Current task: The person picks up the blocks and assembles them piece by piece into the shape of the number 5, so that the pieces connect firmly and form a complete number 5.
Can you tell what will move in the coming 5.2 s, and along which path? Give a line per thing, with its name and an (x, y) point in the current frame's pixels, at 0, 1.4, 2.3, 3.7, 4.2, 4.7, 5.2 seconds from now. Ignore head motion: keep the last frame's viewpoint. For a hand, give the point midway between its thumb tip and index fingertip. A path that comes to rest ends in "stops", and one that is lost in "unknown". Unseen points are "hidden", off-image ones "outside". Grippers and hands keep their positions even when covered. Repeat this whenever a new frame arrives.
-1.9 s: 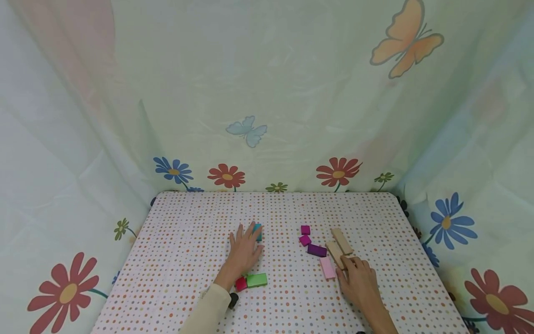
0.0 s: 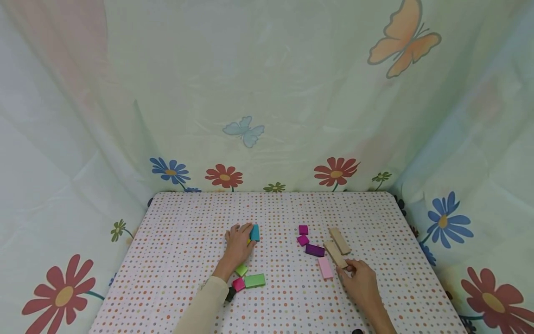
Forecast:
blue block: (255, 233) (262, 243) (263, 248) stops
long plain wooden block: (335, 254) (311, 252) (297, 257) (295, 255) (293, 252) (291, 250) (287, 247)
left hand: (266, 232) (274, 242) (274, 247) (274, 251) stops
right hand: (354, 266) (331, 261) (318, 265) (317, 261) (315, 258) (313, 256) (309, 252)

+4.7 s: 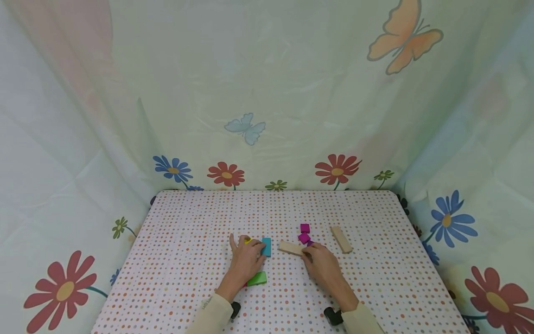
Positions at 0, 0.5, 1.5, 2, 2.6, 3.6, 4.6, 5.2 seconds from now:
long plain wooden block: (292, 249) (288, 246) (286, 240) (286, 237) stops
left hand: (277, 250) (279, 250) (279, 246) (278, 243) (279, 241) (269, 240) (261, 244) (260, 244)
right hand: (314, 254) (310, 250) (307, 244) (307, 241) (307, 240) (334, 232) (355, 241) (356, 244)

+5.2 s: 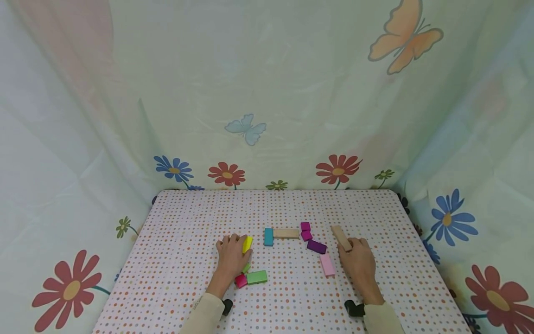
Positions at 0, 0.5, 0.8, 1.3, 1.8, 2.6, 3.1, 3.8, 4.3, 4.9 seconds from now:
long plain wooden block: (341, 238) (342, 238) (342, 238) (342, 238) (339, 238) (318, 244) (307, 252) (302, 258) stops
yellow block: (248, 244) (247, 244) (246, 244) (247, 244) (249, 244) (261, 251) (266, 257) stops
left hand: (261, 243) (259, 245) (258, 247) (256, 247) (258, 247) (271, 255) (275, 259) stops
right hand: (356, 243) (357, 244) (357, 245) (358, 246) (355, 245) (335, 251) (323, 257) (320, 264) stops

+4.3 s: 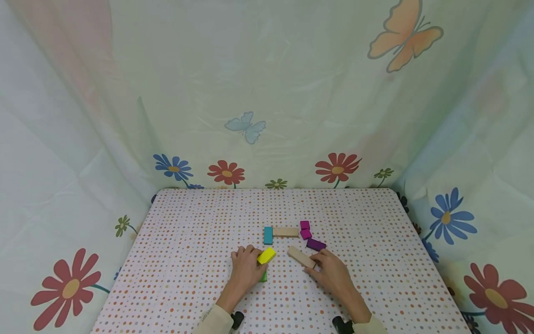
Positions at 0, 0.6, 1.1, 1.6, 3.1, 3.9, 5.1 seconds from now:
long plain wooden block: (302, 258) (302, 258) (302, 257) (301, 258) (296, 258) (296, 258) (290, 256)

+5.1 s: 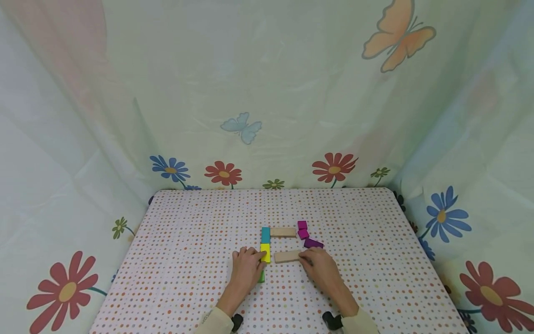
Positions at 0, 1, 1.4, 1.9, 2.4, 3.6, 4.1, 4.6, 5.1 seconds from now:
dark purple block: (314, 244) (314, 244) (314, 244) (314, 244) (314, 244) (312, 245) (312, 245) (311, 245) (310, 256)
right hand: (311, 258) (307, 254) (306, 254) (309, 252) (319, 247) (324, 245) (323, 245) (322, 246) (321, 258)

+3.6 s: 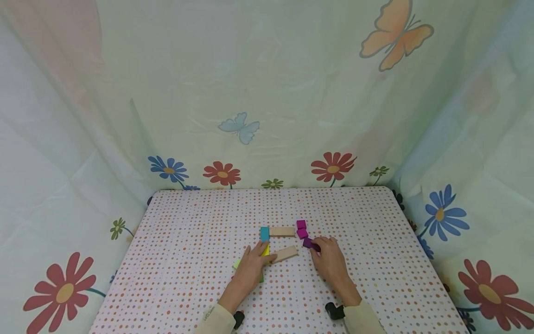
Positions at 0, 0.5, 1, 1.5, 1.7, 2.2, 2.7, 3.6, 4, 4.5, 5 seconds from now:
dark purple block: (311, 245) (311, 245) (310, 245) (309, 256) (307, 261) (307, 269) stops
right hand: (323, 244) (322, 244) (322, 246) (320, 257) (319, 263) (318, 270) stops

